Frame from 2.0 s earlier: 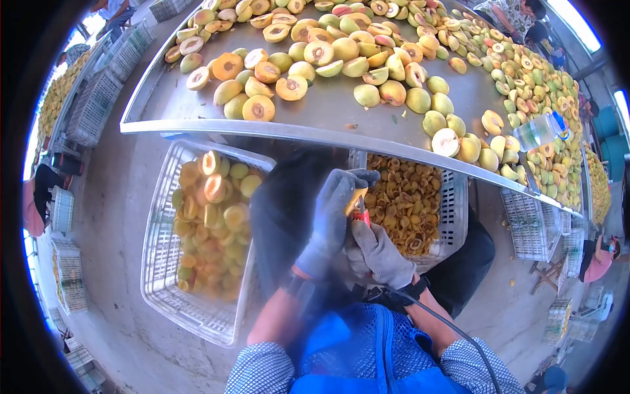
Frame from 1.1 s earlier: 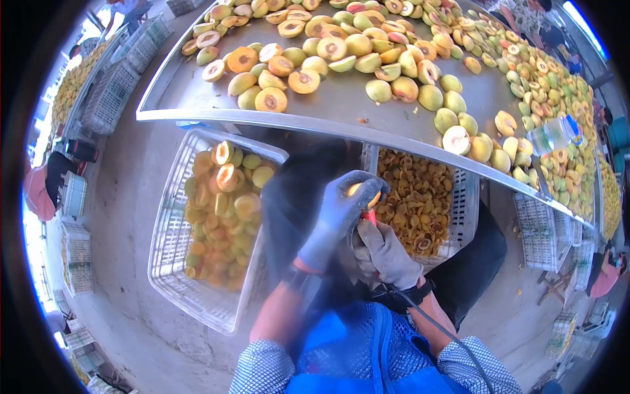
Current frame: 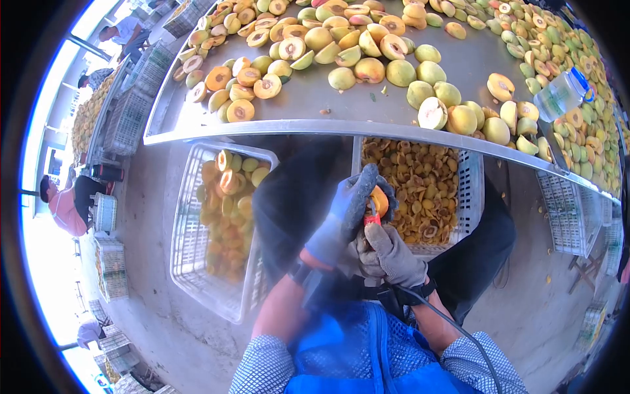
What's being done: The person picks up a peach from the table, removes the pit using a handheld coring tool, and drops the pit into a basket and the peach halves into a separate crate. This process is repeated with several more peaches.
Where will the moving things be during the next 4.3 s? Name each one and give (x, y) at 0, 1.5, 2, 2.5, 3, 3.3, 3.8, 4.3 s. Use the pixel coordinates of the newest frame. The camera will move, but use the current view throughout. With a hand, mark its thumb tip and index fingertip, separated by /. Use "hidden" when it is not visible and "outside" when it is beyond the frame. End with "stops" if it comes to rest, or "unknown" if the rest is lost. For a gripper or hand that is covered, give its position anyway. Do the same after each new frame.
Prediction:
red-handled coring tool: (373, 219) (387, 223) (386, 216) (377, 214) (385, 196) (368, 209) (368, 213) (367, 216)
peach half: (378, 201) (354, 186) hidden hidden hidden hidden hidden hidden
peach half: (240, 111) (240, 111) (240, 111) (250, 110) (327, 163) (358, 193) (356, 198) (363, 197)
left hand: (371, 169)/(386, 191) (334, 156)/(355, 168) (215, 132)/(206, 128) (244, 112)/(234, 101) (313, 157)/(313, 141) (343, 176)/(361, 169) (336, 177)/(365, 180) (364, 180)/(373, 196)
right hand: (370, 227)/(365, 252) (383, 233)/(376, 252) (393, 206)/(377, 221) (372, 224)/(364, 222) (376, 209)/(372, 203) (360, 223)/(359, 222) (357, 223)/(373, 216) (355, 224)/(364, 216)

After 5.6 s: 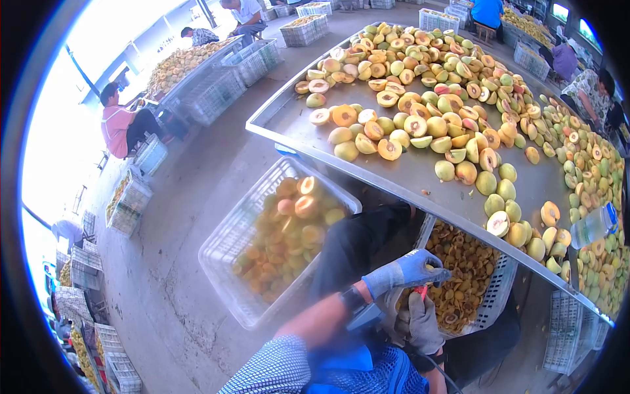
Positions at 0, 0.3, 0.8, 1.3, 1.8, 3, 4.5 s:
red-handled coring tool: (422, 292) (419, 293) (428, 303) (432, 290) (442, 276) (424, 285) (424, 293)
peach half: (365, 144) (365, 144) (365, 144) (365, 144) (406, 201) (423, 270) (436, 282)
left hand: (449, 276)/(441, 280) (446, 272)/(442, 280) (446, 261)/(452, 282) (366, 159)/(353, 142) (402, 213)/(407, 191) (428, 261)/(429, 256) (444, 263)/(443, 280)
right hand: (414, 292)/(407, 300) (420, 296)/(408, 306) (439, 309)/(420, 322) (431, 290)/(421, 295) (433, 282)/(423, 286) (414, 289)/(420, 286) (418, 300)/(409, 313)

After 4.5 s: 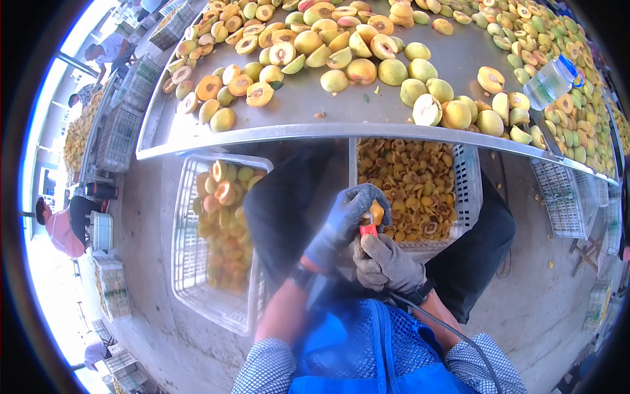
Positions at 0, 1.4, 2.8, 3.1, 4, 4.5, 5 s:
red-handled coring tool: (368, 230) (383, 210) (366, 210) (364, 220) (412, 199) (382, 205) (354, 206)
peach half: (260, 95) (260, 88) (361, 191) (364, 199) (252, 201) hidden hidden
peach half: (223, 120) (223, 120) (223, 120) (223, 120) (223, 120) (225, 113) (323, 182)
left hand: (369, 188)/(383, 205) (271, 98)/(254, 88) (351, 173)/(366, 176) (366, 177)/(375, 189) (244, 176)/(251, 178) (237, 117)/(223, 105) (302, 163)/(323, 158)
right hand: (363, 241)/(362, 258) (377, 214)/(376, 228) (359, 219)/(363, 212) (354, 224)/(353, 223) (409, 204)/(398, 218) (375, 210)/(371, 227) (344, 220)/(347, 203)

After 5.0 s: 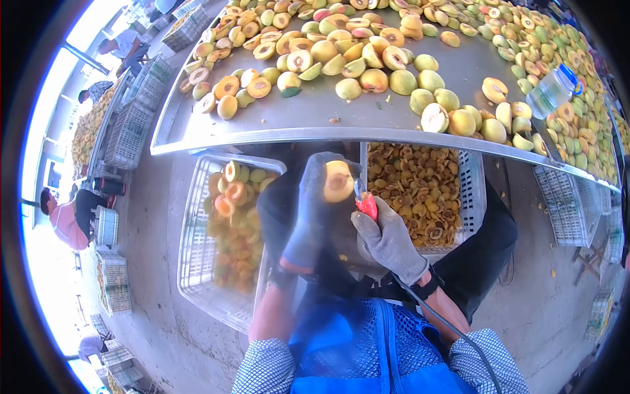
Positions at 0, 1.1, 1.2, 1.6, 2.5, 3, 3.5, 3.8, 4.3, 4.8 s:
red-handled coring tool: (366, 204) (372, 216) (372, 217) (378, 214) (414, 207) (400, 218) stops
peach half: (338, 181) (369, 194) (371, 195) (376, 196) (230, 175) hidden hidden hidden hidden hidden
peach half: (348, 89) (348, 89) (348, 89) (348, 89) (348, 89) (349, 77) (323, 90) (325, 93) (327, 91) (331, 92)
left hand: (320, 162)/(338, 159) (371, 174)/(379, 181) (373, 174)/(380, 182) (378, 176)/(385, 183) (250, 162)/(241, 156) (361, 97)/(350, 76) (317, 87)/(325, 79) (327, 80)/(329, 79) (341, 93)/(334, 80) (344, 92)/(337, 82)
right hand: (357, 217)/(359, 202) (360, 222)/(358, 226) (360, 220)/(357, 227) (367, 222)/(365, 236) (407, 213)/(399, 226) (394, 223)/(385, 233) stops

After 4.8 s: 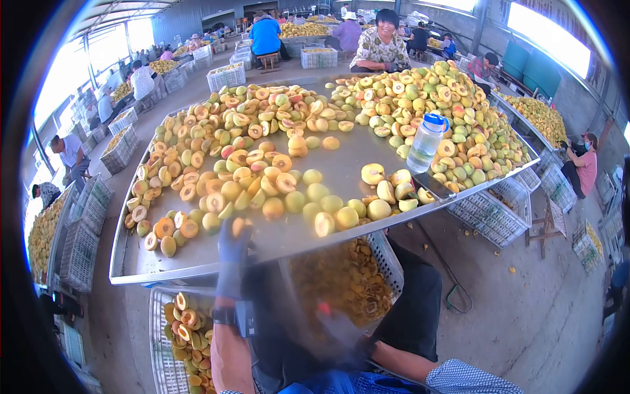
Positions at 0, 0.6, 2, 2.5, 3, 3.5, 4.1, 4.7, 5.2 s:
right hand: (319, 313)/(320, 322) (318, 314)/(320, 317) (316, 336)/(317, 321) (318, 314)/(318, 321) stops

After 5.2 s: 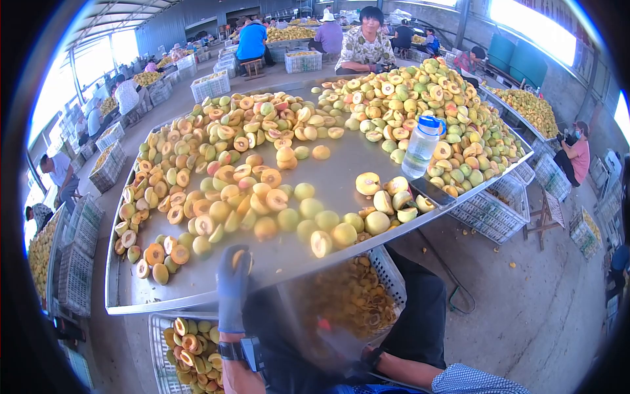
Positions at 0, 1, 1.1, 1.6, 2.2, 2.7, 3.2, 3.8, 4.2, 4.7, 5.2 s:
red-handled coring tool: (324, 324) (324, 325) (323, 325) (324, 325) (324, 324) (323, 323) (324, 321) (323, 322) (324, 318) (337, 312) (351, 292)
peach half: (241, 259) (237, 259) (234, 260) (240, 261) (247, 262) (252, 265) (256, 269) (256, 270) (252, 269) (324, 319) (284, 300)
left hand: (246, 256)/(245, 251) (245, 256)/(244, 251) (244, 255)/(242, 250) (248, 256)/(246, 251) (253, 261)/(249, 253) (260, 258)/(252, 259) (262, 256)/(249, 264) (260, 258)/(252, 262) (257, 260)/(250, 259) (328, 319)/(326, 303) (284, 294)/(283, 285)
right hand: (320, 331)/(325, 343) (320, 334)/(320, 341) (319, 331)/(321, 338) (320, 330)/(323, 340) (320, 330)/(325, 341) (320, 329)/(324, 340) (324, 327)/(326, 344) (323, 329)/(321, 343) (321, 332)/(325, 339) (329, 325)/(325, 328) (341, 304)/(340, 297)

